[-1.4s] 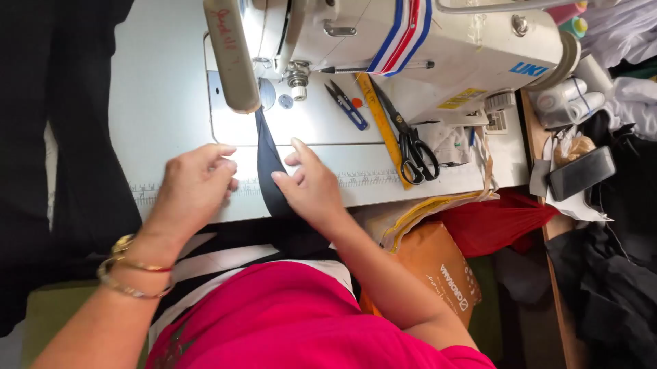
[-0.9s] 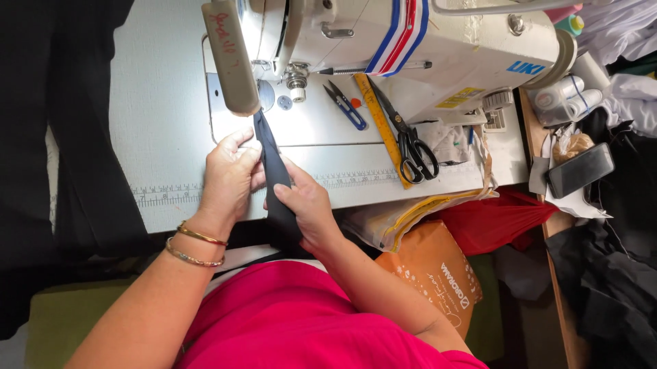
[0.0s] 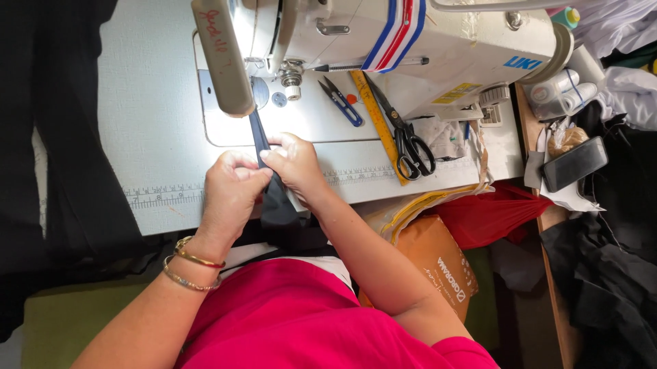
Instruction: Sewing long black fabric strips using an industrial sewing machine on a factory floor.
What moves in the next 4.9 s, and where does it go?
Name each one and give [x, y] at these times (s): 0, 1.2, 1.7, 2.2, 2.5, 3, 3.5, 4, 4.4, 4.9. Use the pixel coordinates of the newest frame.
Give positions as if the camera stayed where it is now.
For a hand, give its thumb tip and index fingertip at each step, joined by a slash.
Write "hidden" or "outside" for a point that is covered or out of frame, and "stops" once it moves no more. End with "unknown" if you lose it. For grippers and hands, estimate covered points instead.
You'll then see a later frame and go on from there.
long narrow black fabric strip: [271, 184] [265, 185] [264, 206] [267, 194] [267, 180] [275, 174] [267, 177] [268, 186] [266, 185] [258, 195]
left hand: [268, 172]/[255, 168] [248, 161]/[253, 162] [244, 163]/[246, 163] [246, 141]/[240, 145] [239, 120]/[227, 133] [247, 154]/[236, 130] [263, 154]/[244, 126] [264, 168]/[250, 159] [250, 128]/[253, 130] [255, 166]/[259, 164]
right hand: [263, 153]/[264, 137] [263, 169]/[257, 147] [259, 165]/[254, 148] [255, 148]/[267, 161] [255, 127]/[257, 138] [272, 189]/[278, 161] [277, 199]/[269, 175] [266, 158]/[265, 149] [267, 163]/[268, 134] [264, 172]/[259, 145]

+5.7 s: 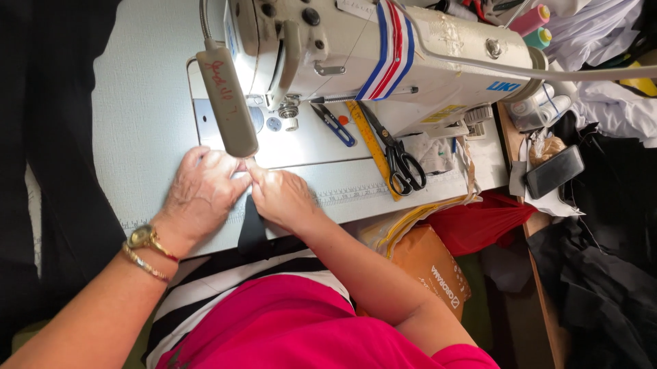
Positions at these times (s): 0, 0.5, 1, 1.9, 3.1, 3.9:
long narrow black fabric strip: [251, 217] [248, 200] [263, 195] [261, 203] [259, 224] [267, 229]
left hand: [242, 181]/[246, 180] [243, 157]/[227, 157] [229, 158]/[237, 159] [256, 172]/[233, 151] [250, 186]/[255, 183] [248, 178]/[251, 177]
right hand: [254, 182]/[248, 170] [253, 156]/[256, 170] [269, 200]/[274, 171] [280, 182]/[276, 174] [263, 193]/[257, 169] [259, 183]/[258, 185]

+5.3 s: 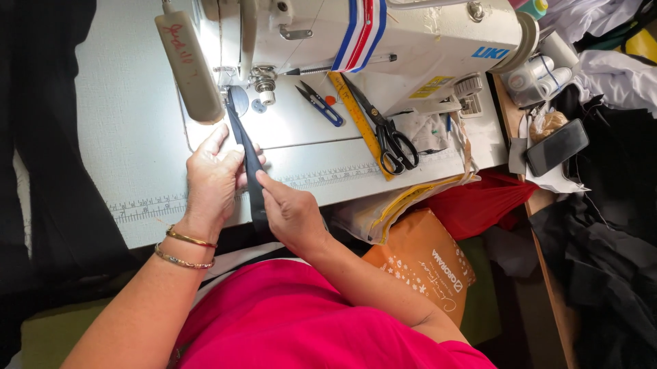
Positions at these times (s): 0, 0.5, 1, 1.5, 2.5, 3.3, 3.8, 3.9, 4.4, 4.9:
long narrow black fabric strip: [254, 179] [254, 185] [252, 189] [247, 200] [249, 179] [265, 183] [249, 174] [251, 174] [257, 187] [260, 191]
left hand: [243, 147]/[224, 126] [246, 170]/[226, 146] [235, 134]/[238, 134] [239, 162]/[242, 161] [231, 131]/[227, 122] [247, 144]/[234, 130] [241, 154]/[235, 141] [246, 152]/[234, 140] [247, 152]/[232, 144] [251, 164]/[238, 159]
right hand: [264, 191]/[255, 173] [249, 155]/[246, 139] [250, 161]/[248, 137] [251, 176]/[244, 153] [239, 128]/[228, 109] [261, 193]/[262, 165] [260, 202]/[249, 171] [265, 202]/[255, 173] [274, 171]/[269, 162] [260, 176]/[260, 182]

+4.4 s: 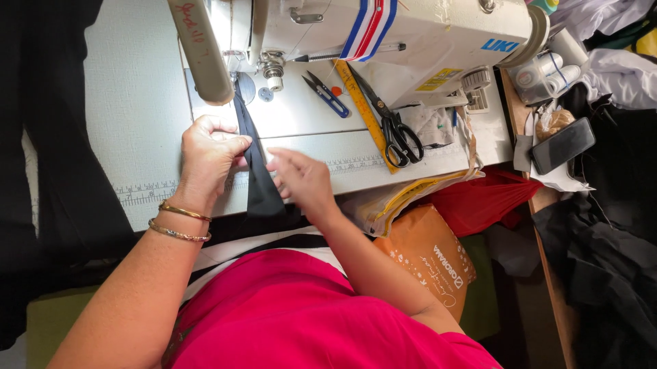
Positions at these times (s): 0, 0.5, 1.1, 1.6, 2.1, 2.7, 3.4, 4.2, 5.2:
long narrow black fabric strip: [259, 174] [262, 178] [254, 164] [253, 162] [253, 168] [252, 190] [247, 176] [248, 168] [254, 169]
left hand: [250, 139]/[235, 131] [253, 151]/[240, 146] [250, 170]/[250, 164] [266, 168]/[237, 107] [252, 175]/[249, 148] [244, 172]/[249, 164] [230, 145]/[248, 131] [224, 128]/[244, 116] [250, 146]/[227, 121]
right hand: [276, 158]/[272, 149] [262, 164]/[262, 170] [258, 179]/[258, 149] [255, 178]/[260, 143] [250, 190]/[246, 134] [254, 179]/[244, 145] [249, 147]/[241, 131] [243, 156]/[268, 122] [264, 167]/[257, 158]

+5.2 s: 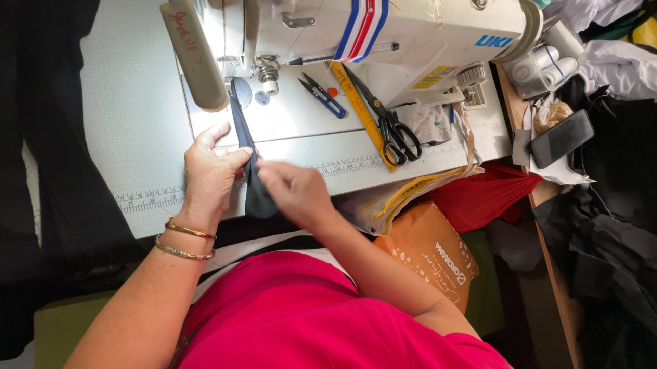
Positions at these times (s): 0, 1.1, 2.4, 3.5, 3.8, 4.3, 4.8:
long narrow black fabric strip: [254, 172] [260, 186] [256, 185] [261, 169] [258, 168] [258, 175] [270, 186]
left hand: [248, 149]/[225, 126] [248, 140]/[249, 138] [234, 141]/[239, 142] [237, 134]/[231, 117] [248, 134]/[235, 117] [251, 146]/[240, 124] [254, 159]/[245, 144]
right hand: [263, 170]/[256, 161] [247, 157]/[248, 125] [246, 140]/[243, 149] [260, 160]/[261, 142] [259, 165]/[266, 138] [283, 140]/[269, 144] [262, 201]/[263, 201]

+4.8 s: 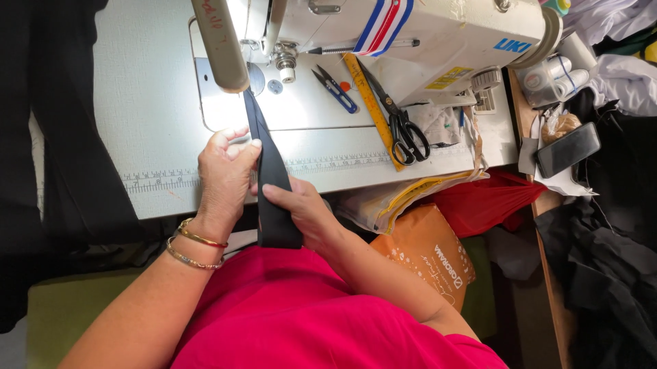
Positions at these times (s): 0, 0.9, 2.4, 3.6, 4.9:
long narrow black fabric strip: [272, 174] [258, 179] [260, 156] [275, 182] [269, 165]
left hand: [258, 145]/[249, 130] [257, 164]/[241, 147] [251, 143]/[248, 139] [242, 130]/[246, 129] [257, 125]/[243, 104]
right hand: [263, 188]/[264, 188] [264, 232]/[281, 232] [264, 157]/[258, 126] [254, 131]/[263, 143] [266, 193]/[260, 184]

